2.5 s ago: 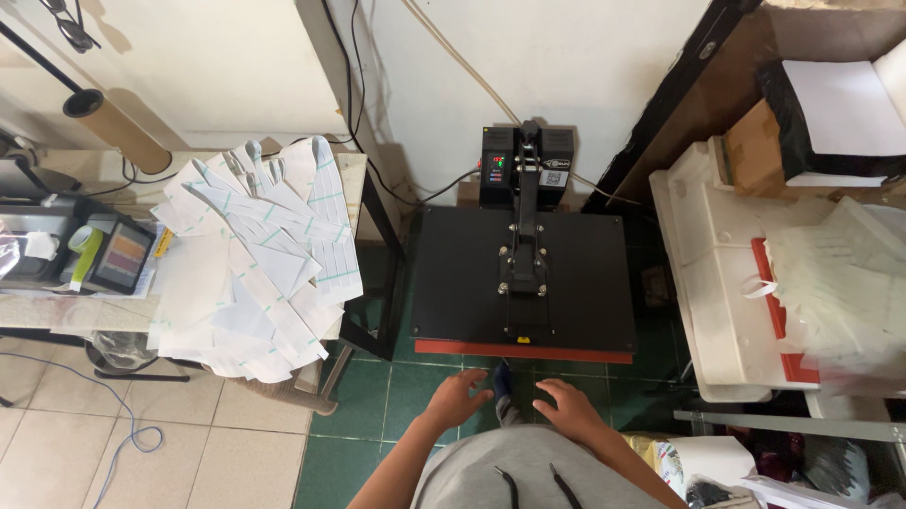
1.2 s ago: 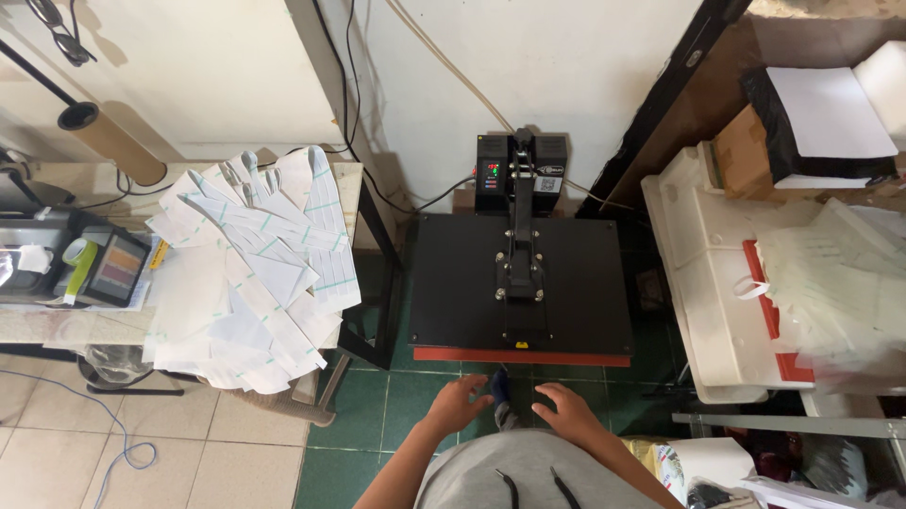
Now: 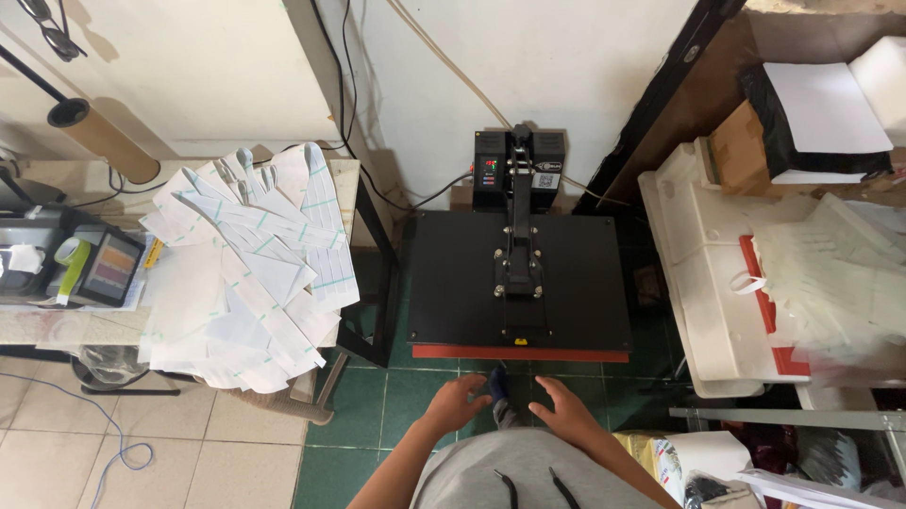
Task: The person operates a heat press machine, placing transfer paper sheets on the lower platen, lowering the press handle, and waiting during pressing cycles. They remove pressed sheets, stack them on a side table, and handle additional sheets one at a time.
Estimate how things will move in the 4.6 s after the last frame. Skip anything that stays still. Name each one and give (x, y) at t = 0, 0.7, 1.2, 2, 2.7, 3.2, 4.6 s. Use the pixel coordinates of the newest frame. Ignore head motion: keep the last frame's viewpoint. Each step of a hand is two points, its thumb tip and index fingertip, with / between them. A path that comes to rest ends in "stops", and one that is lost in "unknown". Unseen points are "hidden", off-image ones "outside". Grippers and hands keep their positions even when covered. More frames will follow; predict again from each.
left hand: (489, 399)/(482, 379) (484, 400)/(478, 378) (468, 413)/(461, 390) (476, 435)/(469, 411) (507, 410)/(498, 388) (532, 411)/(521, 389) (543, 404)/(532, 383)
right hand: (529, 405)/(537, 375) (521, 383)/(528, 355) (498, 392)/(505, 363) (511, 425)/(519, 395) (547, 403)/(553, 376) (560, 396)/(562, 369) (568, 384)/(569, 362)

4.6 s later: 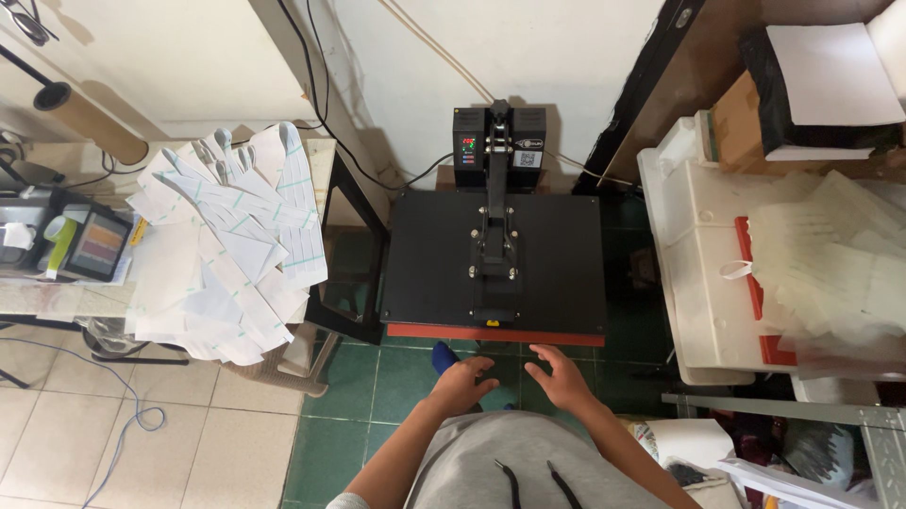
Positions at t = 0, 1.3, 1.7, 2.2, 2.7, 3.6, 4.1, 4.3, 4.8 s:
black heat press lid with handle: (494, 260) (494, 260) (494, 260) (494, 259) (497, 268) (497, 278) (495, 268) (494, 264) (491, 243)
left hand: (496, 384)/(489, 363) (495, 387)/(491, 367) (490, 384)/(486, 360) (505, 331)/(501, 289) (508, 322)/(504, 326) (511, 332)/(505, 339) (519, 331)/(508, 334) (521, 324)/(512, 318) (526, 213)/(527, 173)
right hand: (525, 365)/(530, 343) (525, 383)/(530, 361) (522, 387)/(528, 369) (513, 289)/(522, 292) (512, 261)/(502, 281) (514, 269)/(513, 290) (514, 264)/(508, 291) (504, 262)/(508, 270) (490, 196)/(495, 168)

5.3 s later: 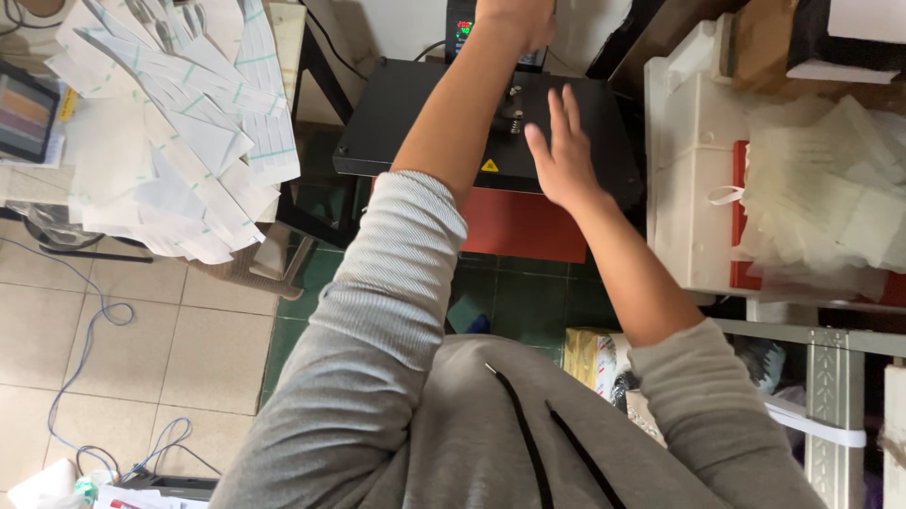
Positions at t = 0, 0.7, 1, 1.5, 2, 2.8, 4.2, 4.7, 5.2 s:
red sliding press platen: (503, 223) (503, 223) (466, 221) (470, 239) (467, 253) (482, 255) stops
smooth translucent sheet: (112, 146) (112, 146) hidden hidden hidden hidden (110, 143) (98, 153) (227, 195)
right hand: (528, 125)/(552, 84) (497, 309)/(504, 286) (523, 322)/(529, 300) (498, 356)/(506, 337) (472, 415)/(484, 389) (461, 382)/(463, 351) (246, 246)/(251, 215) (314, 338)/(325, 311) (321, 343)/(337, 322)

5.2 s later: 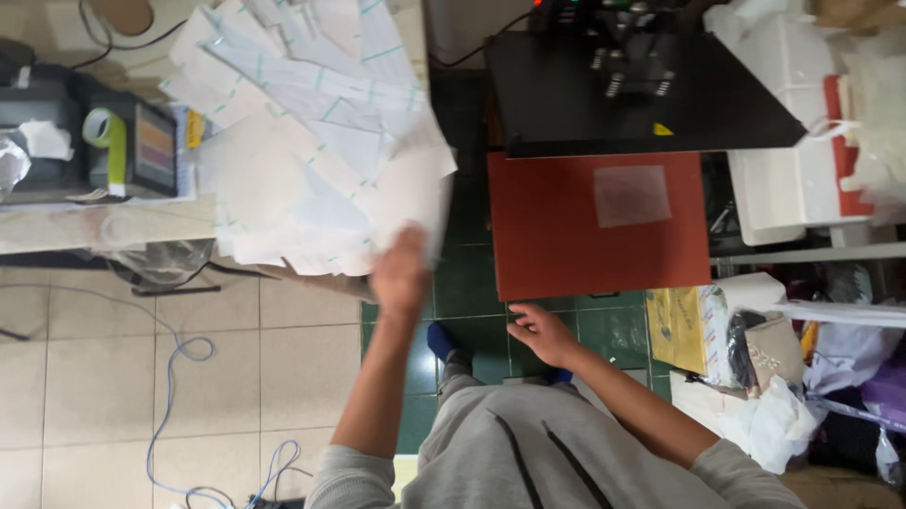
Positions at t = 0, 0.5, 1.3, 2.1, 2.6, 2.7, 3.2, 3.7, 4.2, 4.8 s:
smooth translucent sheet: (413, 191) (621, 312) (629, 250) (643, 252) stops
white paper piece with green tape: hidden hidden (600, 133) (600, 133) (600, 133) (600, 133) (606, 128) (626, 131) (606, 277) (497, 254)
left hand: (415, 262)/(419, 235) (611, 365)/(625, 340) (593, 257)/(586, 236) (590, 181)/(581, 169) (576, 90)/(573, 83) (581, 77)/(580, 62) (579, 90)/(585, 59) (599, 103)/(597, 97) (557, 260)/(562, 253) (430, 226)/(426, 222)
right hand: (506, 326)/(506, 303) (626, 320)/(614, 312) (640, 254)/(659, 233) (622, 250)/(639, 231) (616, 229)/(628, 209) (615, 229)/(626, 207) (624, 243)/(635, 222) (631, 246)/(642, 226) (620, 277)/(626, 257) (560, 267)/(557, 248)

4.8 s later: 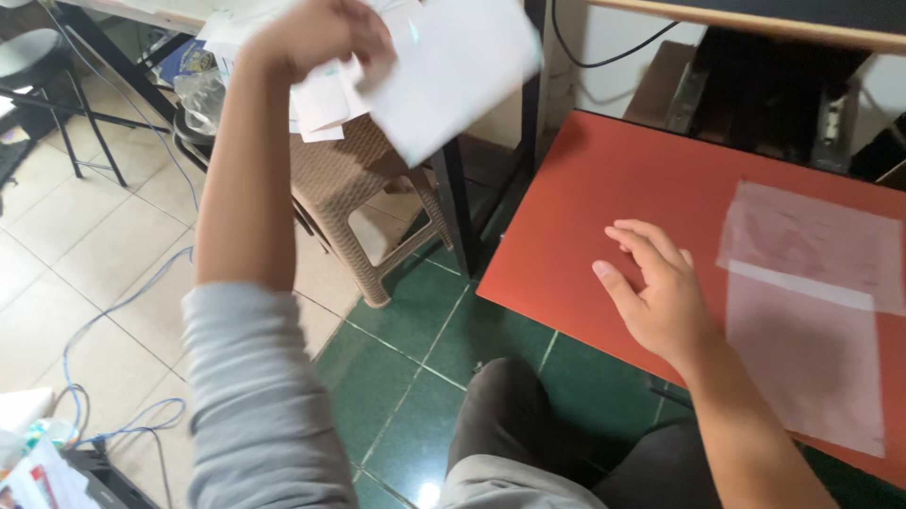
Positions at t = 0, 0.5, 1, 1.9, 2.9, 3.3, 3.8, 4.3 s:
wrinkled translucent sheet: (813, 243) (813, 243) (813, 243) (833, 266) (756, 260) (752, 286) (736, 296) (720, 307)
smooth translucent sheet: (804, 356) (804, 356) (815, 364) (765, 318) (558, 196) (580, 171) (728, 245) (752, 268)
left hand: (397, 50)/(398, 51) (449, 77)/(447, 63) (738, 419)/(753, 402) (668, 300)/(672, 291) (507, 166)/(502, 163) (532, 142)/(531, 138) (656, 198)/(655, 189) (645, 234)/(665, 232)
right hand: (599, 270)/(608, 234) (745, 378)/(776, 349) outside (898, 342)/(902, 338) (843, 278)/(852, 281) (852, 345)/(848, 345) (850, 301)/(834, 287) (862, 297)/(861, 286)

